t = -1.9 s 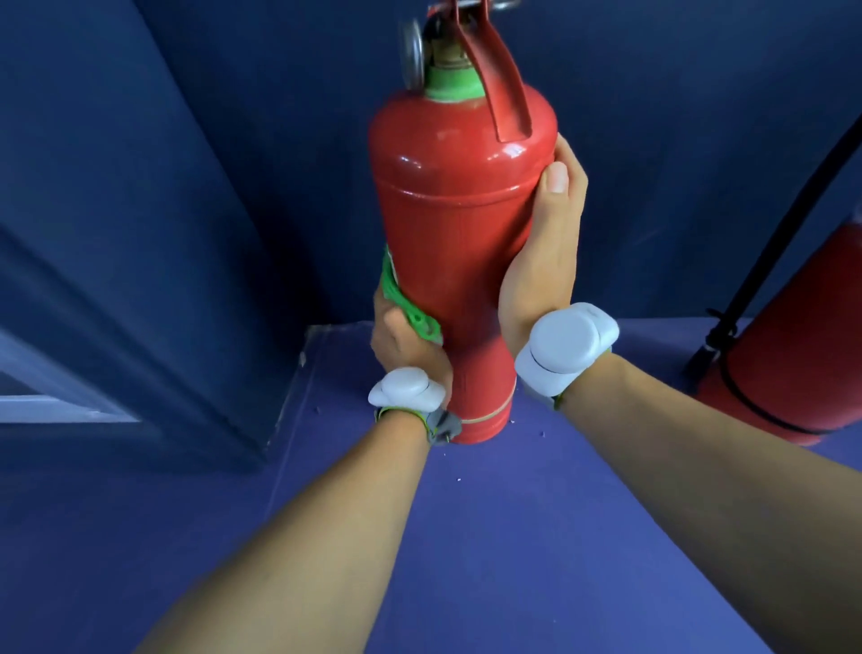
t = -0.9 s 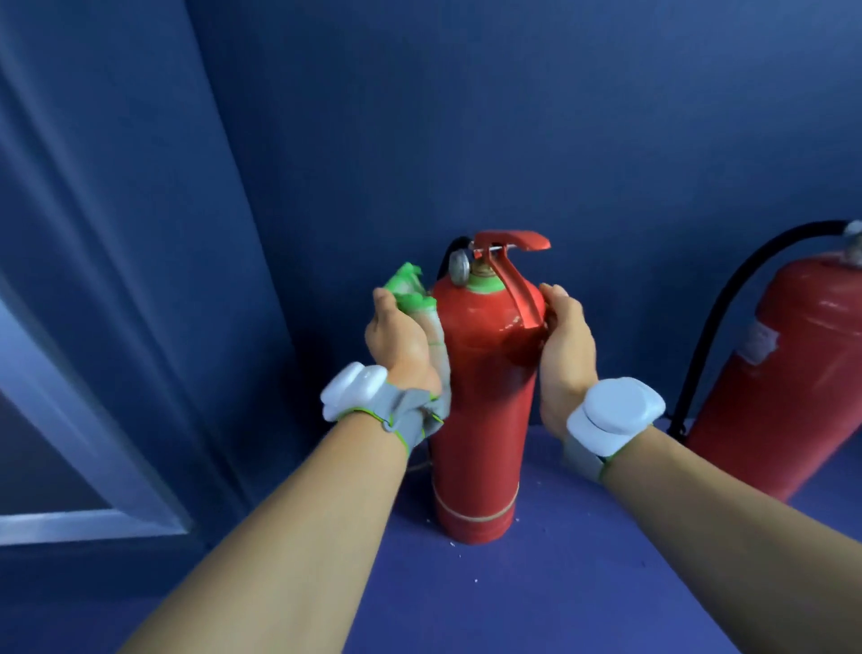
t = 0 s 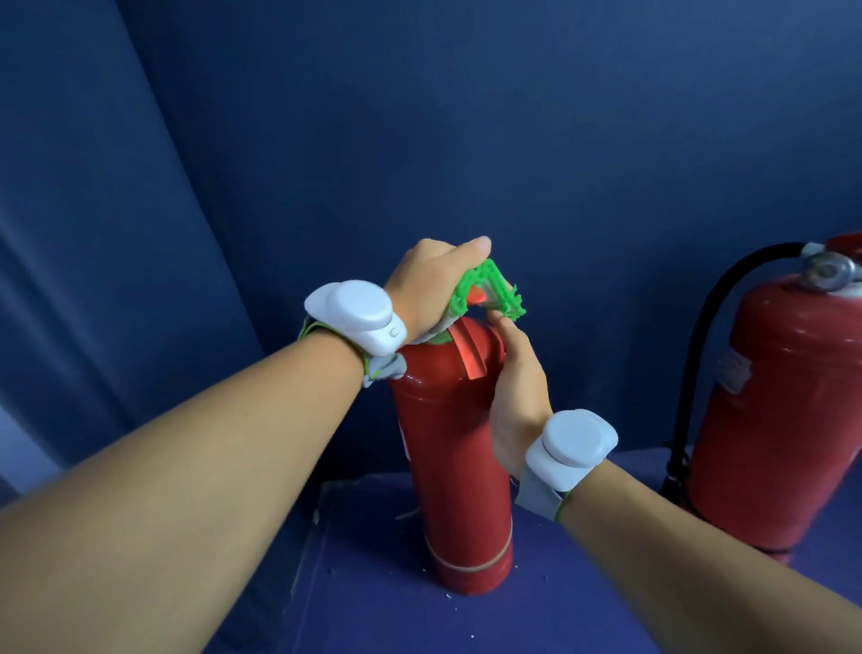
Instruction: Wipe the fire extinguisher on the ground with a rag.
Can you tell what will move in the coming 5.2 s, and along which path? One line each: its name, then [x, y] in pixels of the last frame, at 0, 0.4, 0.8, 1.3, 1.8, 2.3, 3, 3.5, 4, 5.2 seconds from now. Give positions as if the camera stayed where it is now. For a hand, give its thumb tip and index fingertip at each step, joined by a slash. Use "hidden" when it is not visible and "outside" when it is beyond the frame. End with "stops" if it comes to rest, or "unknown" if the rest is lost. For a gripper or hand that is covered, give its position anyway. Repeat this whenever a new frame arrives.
white rag with green trim: [478, 294] [502, 264] [571, 255] [506, 302] [495, 339] [609, 340] outside outside outside [859, 447]
left hand: [483, 242]/[462, 306] [498, 172]/[516, 260] [511, 164]/[519, 204] [456, 258]/[480, 276] [447, 260]/[468, 280] [582, 243]/[558, 292] outside [787, 289]/[790, 275] [798, 291]/[798, 283] [793, 293]/[788, 277]
right hand: [488, 313]/[466, 313] [510, 273]/[465, 252] [569, 254]/[568, 276] [497, 308]/[492, 323] [476, 349]/[480, 340] [588, 308]/[593, 332] outside outside outside [837, 390]/[832, 405]

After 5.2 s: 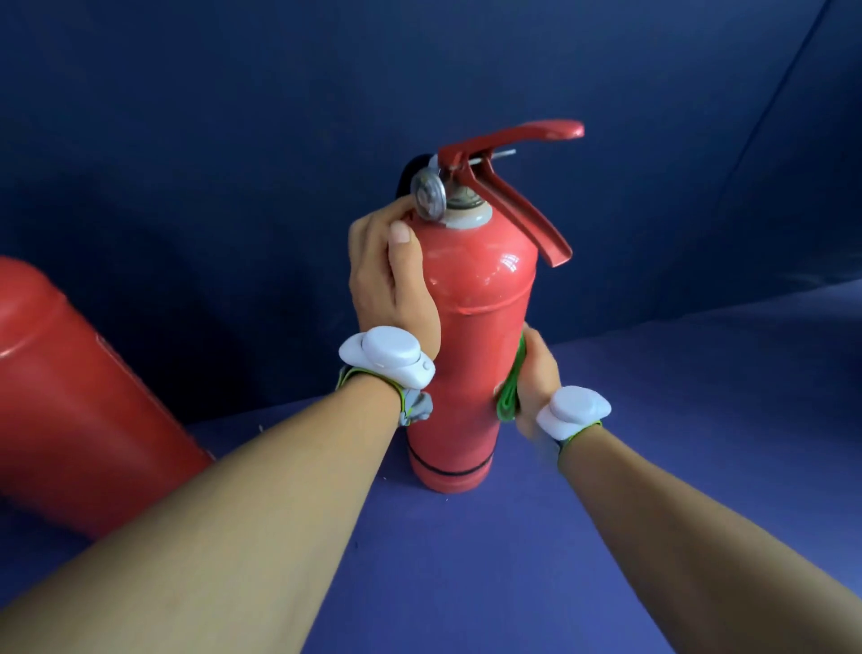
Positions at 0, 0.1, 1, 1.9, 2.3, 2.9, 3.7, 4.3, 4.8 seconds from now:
white rag with green trim: [512, 380] [529, 306] [524, 336] [503, 410] [515, 355] [542, 236] [441, 306] [435, 252] [403, 284]
right hand: [509, 323]/[495, 341] [524, 242]/[498, 253] [538, 296]/[501, 304] [518, 385]/[488, 390] unknown

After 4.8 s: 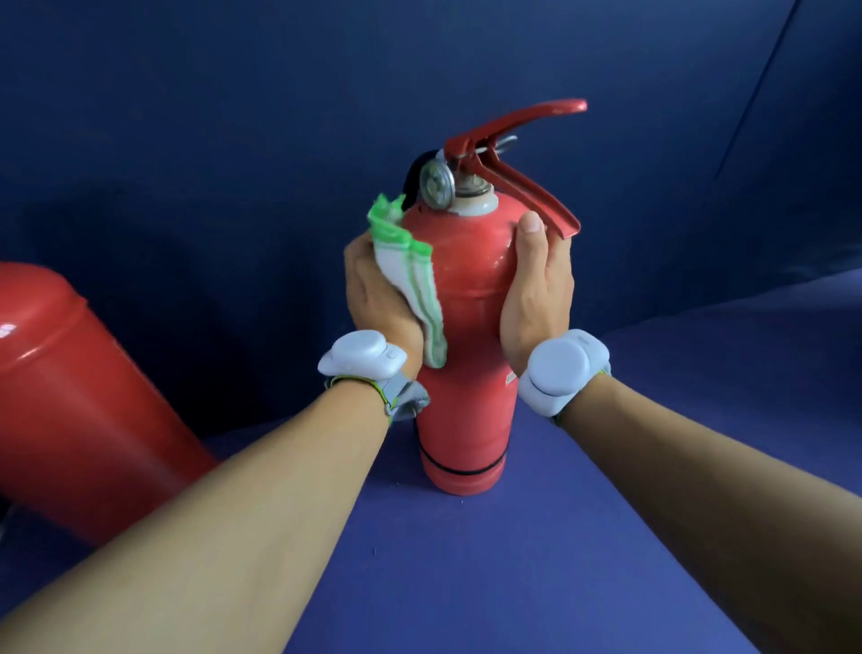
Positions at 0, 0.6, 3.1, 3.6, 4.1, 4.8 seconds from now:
white rag with green trim: [411, 276] [399, 301] [501, 440] [471, 378] [430, 337] [375, 215]
left hand: [368, 242]/[392, 238] [379, 277]/[412, 284] [466, 433]/[479, 447] [436, 338]/[463, 372] [402, 286]/[398, 278] [359, 211]/[391, 245]
right hand: [533, 221]/[518, 208] [549, 234]/[523, 224] [543, 223]/[527, 212] [532, 226]/[522, 215] [584, 115]/[537, 109] [561, 99]/[494, 109]

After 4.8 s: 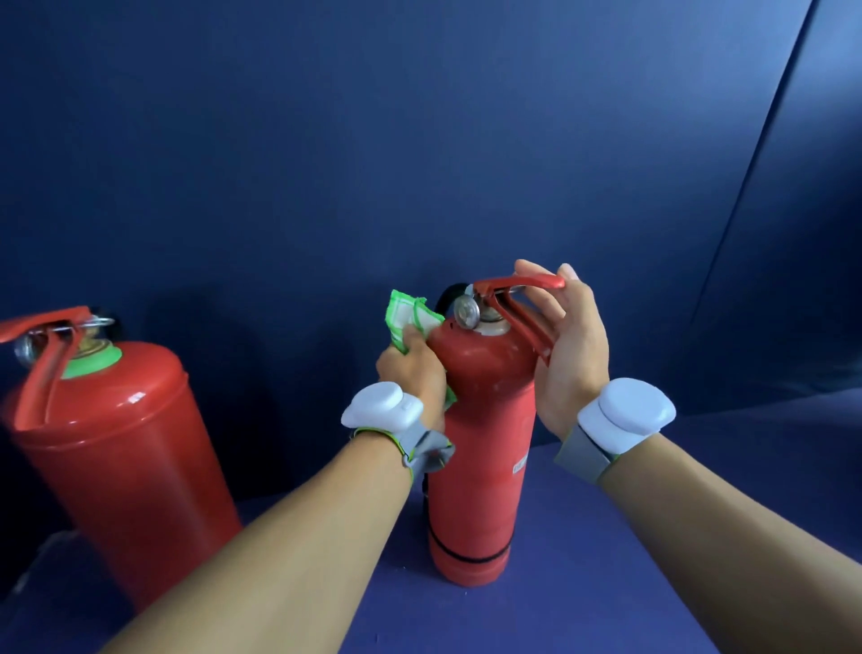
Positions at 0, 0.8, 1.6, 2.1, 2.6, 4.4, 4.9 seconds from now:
white rag with green trim: [415, 326] [563, 244] [638, 285] [572, 338] [587, 372] [548, 414] [491, 398]
left hand: [404, 323]/[425, 350] [549, 219]/[541, 270] [540, 238]/[560, 259] [509, 266]/[542, 256] [498, 267]/[544, 263] [445, 334]/[455, 315] [444, 333]/[452, 313]
right hand: [555, 271]/[509, 269] [586, 261]/[526, 270] [619, 268]/[628, 260] [564, 327]/[537, 318] [598, 348]/[580, 339] [546, 390]/[521, 402] unknown

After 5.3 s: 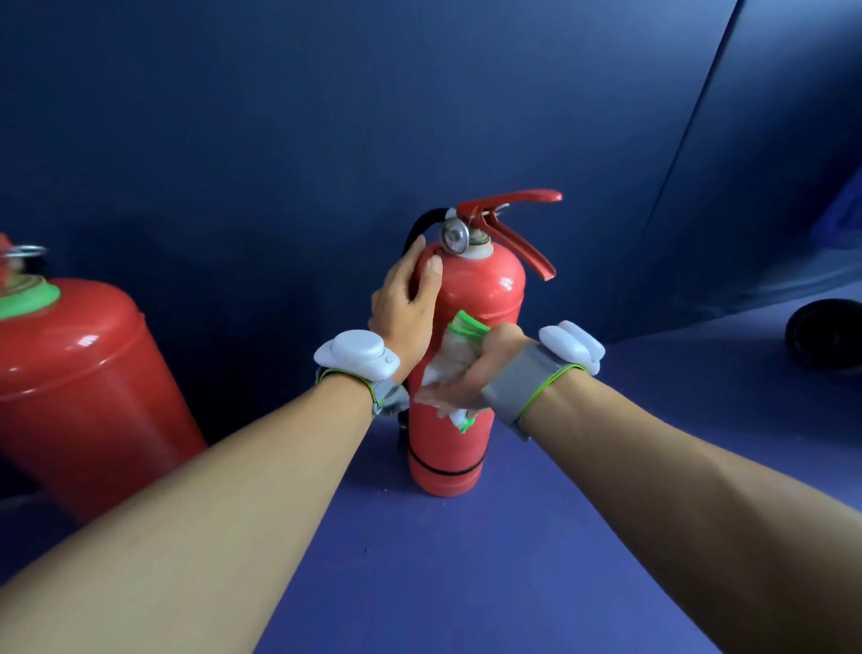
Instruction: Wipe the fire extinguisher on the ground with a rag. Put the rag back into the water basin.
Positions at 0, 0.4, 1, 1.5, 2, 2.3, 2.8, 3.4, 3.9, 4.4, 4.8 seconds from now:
white rag with green trim: [421, 310] [359, 292] [332, 265] hidden hidden hidden hidden hidden hidden hidden hidden
left hand: [436, 258]/[425, 239] [304, 316]/[375, 357] [268, 197]/[305, 218] unknown

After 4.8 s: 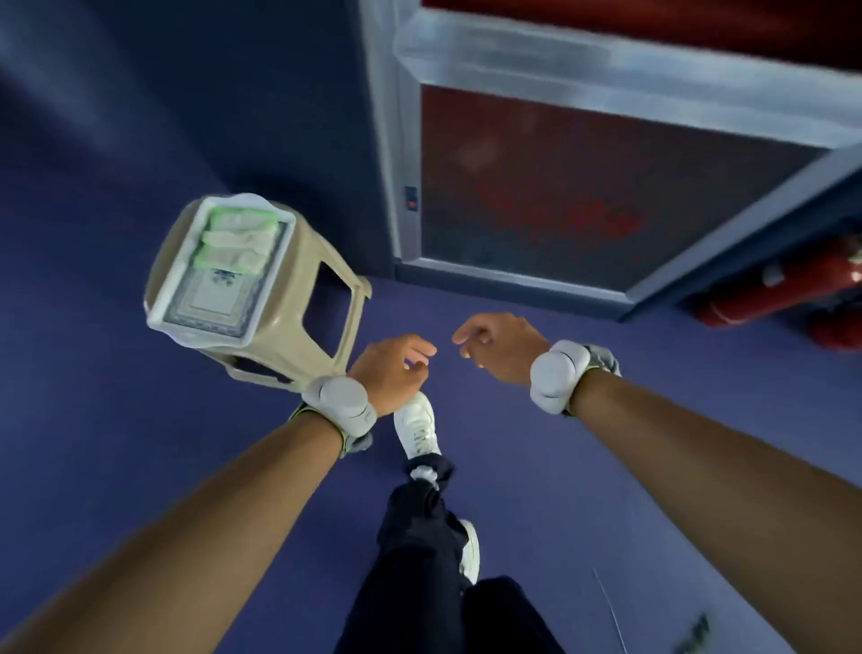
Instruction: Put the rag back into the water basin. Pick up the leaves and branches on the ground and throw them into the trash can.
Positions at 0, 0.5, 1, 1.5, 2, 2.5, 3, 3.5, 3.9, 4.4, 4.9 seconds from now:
thin pale twig: [610, 610] [610, 610] [610, 610] [610, 610] [639, 640] outside [714, 637] [715, 633] outside outside outside
long curled green leaf: [695, 635] [695, 635] [695, 635] [695, 635] [695, 635] [695, 635] [695, 635] [701, 643] outside outside hidden
left hand: [420, 363]/[434, 349] [563, 641]/[572, 625] outside [606, 629]/[623, 627] [629, 633]/[633, 636] outside [704, 646]/[704, 650] outside/[720, 637] outside outside outside
right hand: [473, 346]/[454, 347] outside/[659, 627] outside outside outside outside outside outside outside outside outside

